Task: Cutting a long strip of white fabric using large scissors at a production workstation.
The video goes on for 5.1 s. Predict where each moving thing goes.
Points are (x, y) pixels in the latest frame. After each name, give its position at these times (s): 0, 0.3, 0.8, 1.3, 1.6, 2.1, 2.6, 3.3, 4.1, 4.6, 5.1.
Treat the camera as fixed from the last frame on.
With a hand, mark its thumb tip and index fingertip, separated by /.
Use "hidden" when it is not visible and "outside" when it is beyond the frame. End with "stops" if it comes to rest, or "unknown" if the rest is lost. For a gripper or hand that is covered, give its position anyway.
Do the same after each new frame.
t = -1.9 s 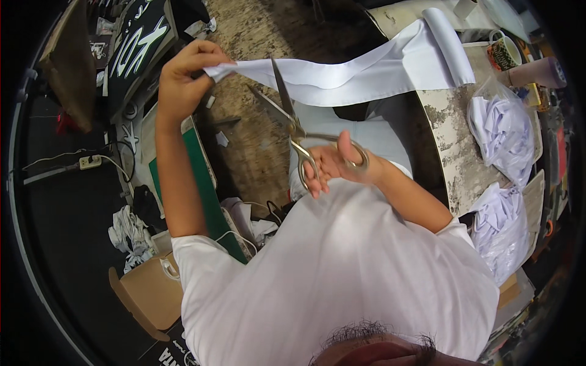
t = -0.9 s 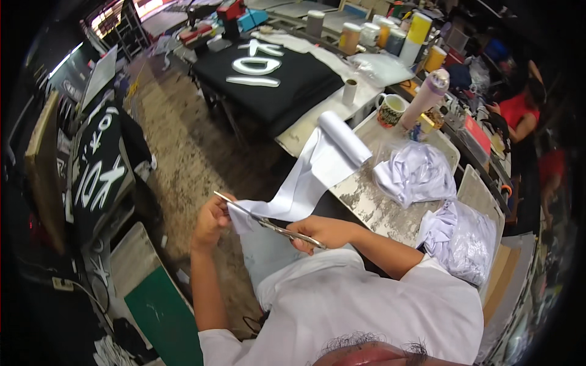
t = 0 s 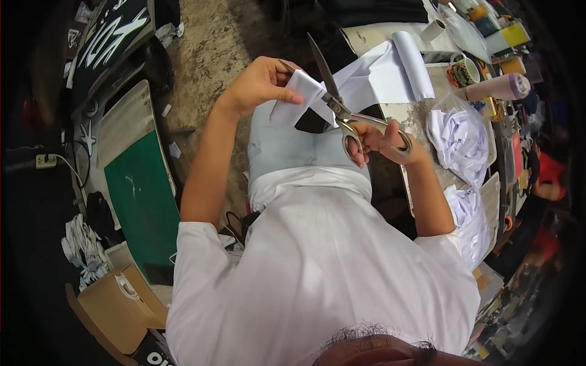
large metal scissors: (339, 108) (335, 95) (335, 95) (338, 95) (337, 95) (335, 96) (328, 97) (360, 73) (273, 137) (269, 116) (273, 113)
white fabric strip on a roll: (366, 81) (363, 77) (363, 76) (366, 75) (365, 75) (365, 74) (366, 74) (347, 83) (346, 84) (335, 83) (339, 86)
bunch of white fabric pieces: hidden hidden hidden hidden hidden hidden hidden (290, 92) (215, 82) (199, 118) (201, 123)
left hand: (300, 99)/(308, 80) (305, 87)/(309, 73) (310, 79)/(309, 69) (314, 80)/(312, 74) (312, 81)/(309, 76) (313, 87)/(313, 79) (310, 90)/(308, 82) (301, 95)/(302, 87) (243, 70)/(236, 59) (223, 111)/(225, 107) (229, 111)/(232, 106)
right hand: (396, 118)/(357, 150) (393, 105)/(355, 140) (389, 102)/(356, 139) (395, 99)/(361, 140) (398, 107)/(365, 139) (385, 111)/(358, 136) (369, 123)/(357, 137) (346, 125)/(355, 112) (303, 149)/(282, 179) (291, 135)/(281, 162) (298, 142)/(297, 159)

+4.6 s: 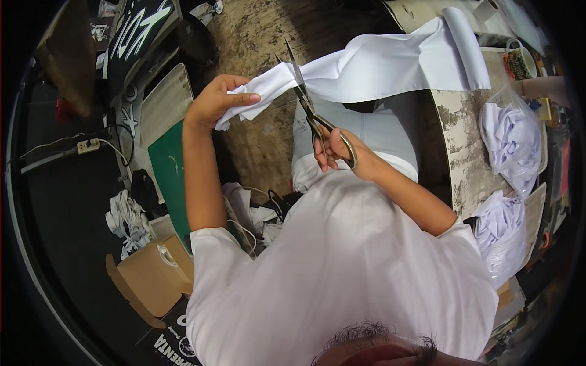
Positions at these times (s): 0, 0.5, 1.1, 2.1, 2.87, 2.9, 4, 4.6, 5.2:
large metal scissors: (306, 102) (309, 101) (340, 96) (356, 108) (360, 109) (360, 110) (346, 102) (353, 104) (384, 52)
white fabric strip on a roll: (380, 66) (384, 69) (398, 64) (409, 63) (420, 60) (420, 60) (415, 60) (407, 66) (422, 58)
bunch of white fabric pieces: (233, 105) (237, 109) (266, 81) (304, 71) (318, 73) (317, 74) (313, 83) (319, 88) (322, 90)
left hand: (257, 98)/(261, 91) (264, 96)/(270, 90) (264, 34)/(276, 52) (325, 74)/(325, 69) (337, 83)/(336, 78) (338, 83)/(336, 79) (332, 87)/(332, 81) (340, 91)/(335, 87) (337, 79)/(338, 79)
right hand: (329, 125)/(320, 151) (334, 135)/(336, 150) (365, 126)/(360, 141) (373, 143)/(365, 140) (374, 148)/(374, 149) (375, 149)/(374, 148) (356, 151)/(366, 151) (384, 149)/(370, 147) (363, 107)/(369, 87)

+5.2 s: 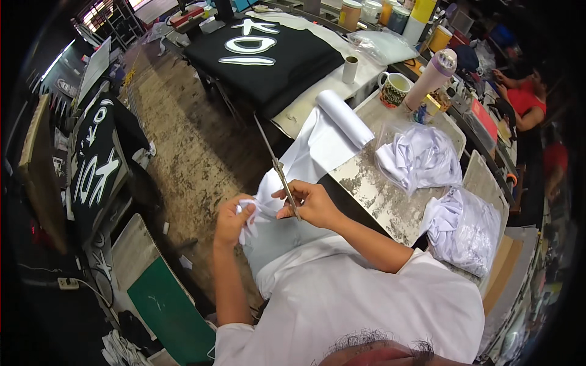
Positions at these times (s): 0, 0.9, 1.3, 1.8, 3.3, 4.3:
large metal scissors: (278, 167) (251, 181) (241, 189) (248, 220) (288, 169) (232, 177)
white fabric strip on a roll: (307, 156) (305, 155) (306, 158) (292, 168) (278, 197) (292, 176)
bunch of white fabric pieces: (247, 215) (229, 238) (243, 245) (231, 244) (211, 241) (221, 236)
left hand: (254, 203)/(256, 202) (205, 217)/(216, 223) (233, 214)/(249, 229) (237, 232)/(236, 226) (217, 225)/(217, 227) (234, 226)/(230, 223)
right hand: (279, 216)/(279, 198) (262, 209)/(270, 207) (265, 214)/(262, 205) (273, 239)/(262, 233) (287, 200)/(295, 199) (251, 204)/(240, 198)

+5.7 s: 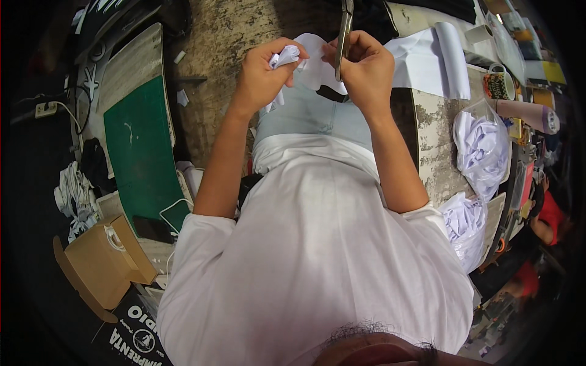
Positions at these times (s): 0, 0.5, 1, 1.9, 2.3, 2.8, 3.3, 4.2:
large metal scissors: (347, 14) (343, 17) (331, 18) outside outside outside outside outside
white fabric strip on a roll: (403, 62) (405, 61) (401, 65) (391, 63) (390, 59) (395, 59) stops
bunch of white fabric pieces: (284, 62) (295, 71) (302, 91) (244, 76) (225, 70) (253, 29) (244, 31) (245, 45)
left hand: (302, 57)/(303, 55) (312, 73)/(303, 63) (311, 89)/(309, 82) (272, 69)/(261, 72) (251, 62)/(240, 56) (284, 44)/(284, 19) (278, 29)/(273, 26) (266, 12)/(276, 8)
right hand: (326, 45)/(333, 43) (325, 45)/(333, 45) (315, 57)/(329, 49) (287, 34)/(293, 22) (284, 20)/(280, 13) (292, 20)/(284, 8) (302, 7)/outside (294, 29)/(293, 11)

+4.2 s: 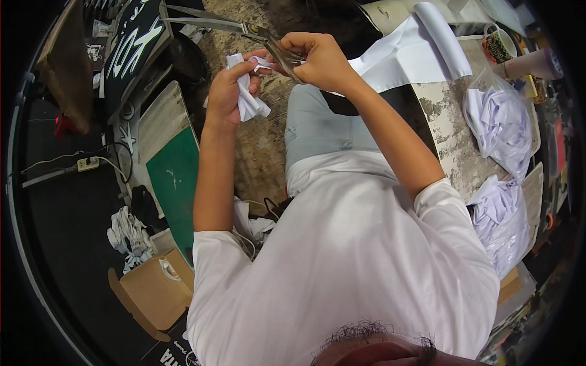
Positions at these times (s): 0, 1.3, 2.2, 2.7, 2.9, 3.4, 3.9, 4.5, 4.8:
large metal scissors: (256, 34) (346, 62) (285, 111) (292, 103) (295, 98) (309, 98) (328, 89) (345, 91) (344, 91)
white fabric strip on a roll: (380, 64) (369, 62) (359, 64) (357, 64) (359, 63) (355, 64) (377, 59) stops
bunch of white fabric pieces: (246, 91) (218, 82) (215, 109) (227, 117) (232, 115) (243, 85) (288, 70) (306, 72) (302, 68)
left hand: (252, 59)/(262, 52) (236, 78)/(236, 67) (220, 107)/(229, 92) (237, 110)/(236, 106) (240, 109)/(240, 104) (248, 57)/(252, 47) (304, 75)/(315, 60) (322, 75)/(322, 66) (319, 71)/(319, 65)
right hand: (280, 67)/(274, 51) (387, 102)/(354, 99) (301, 116)/(300, 153) (314, 113)/(311, 146) (313, 109)/(315, 141) (325, 118)/(337, 134) (361, 113)/(361, 135) (386, 106)/(371, 131) (384, 125)/(377, 133)

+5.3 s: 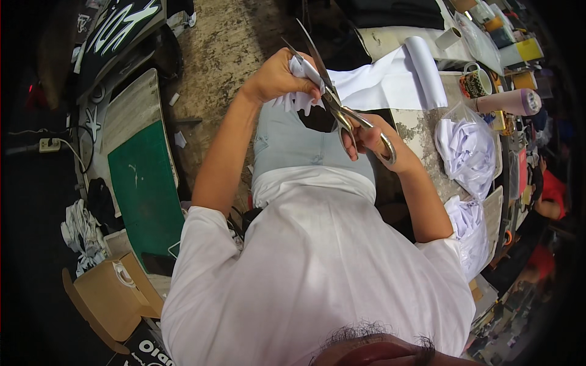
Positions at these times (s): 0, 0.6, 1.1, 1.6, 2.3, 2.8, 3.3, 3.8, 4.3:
large metal scissors: (334, 105) (339, 105) (331, 104) (349, 90) (331, 54) (334, 66) (340, 78) (277, 113) (305, 95)
white fabric strip on a roll: (377, 84) (380, 87) (380, 82) (391, 84) (398, 80) (394, 81) (395, 84) (380, 86) (377, 85)
bunch of white fabric pieces: (302, 84) (310, 90) (315, 94) (308, 122) (405, 108) (474, 145) hidden hidden hidden
left hand: (314, 89)/(318, 82) (321, 95)/(326, 87) (321, 112)/(329, 99) (327, 125)/(328, 121) (428, 91)/(429, 85) (471, 164)/(480, 137) (370, 135)/(370, 144) (296, 103)/(305, 115) (307, 113)/(306, 115)
right hand: (368, 130)/(351, 143) (361, 131)/(353, 143) (336, 132)/(348, 139) (346, 131)/(348, 107) (339, 96)/(346, 79) (346, 106)/(344, 90) (350, 104)/(347, 94) (309, 141)/(307, 128) (319, 130)/(322, 120)

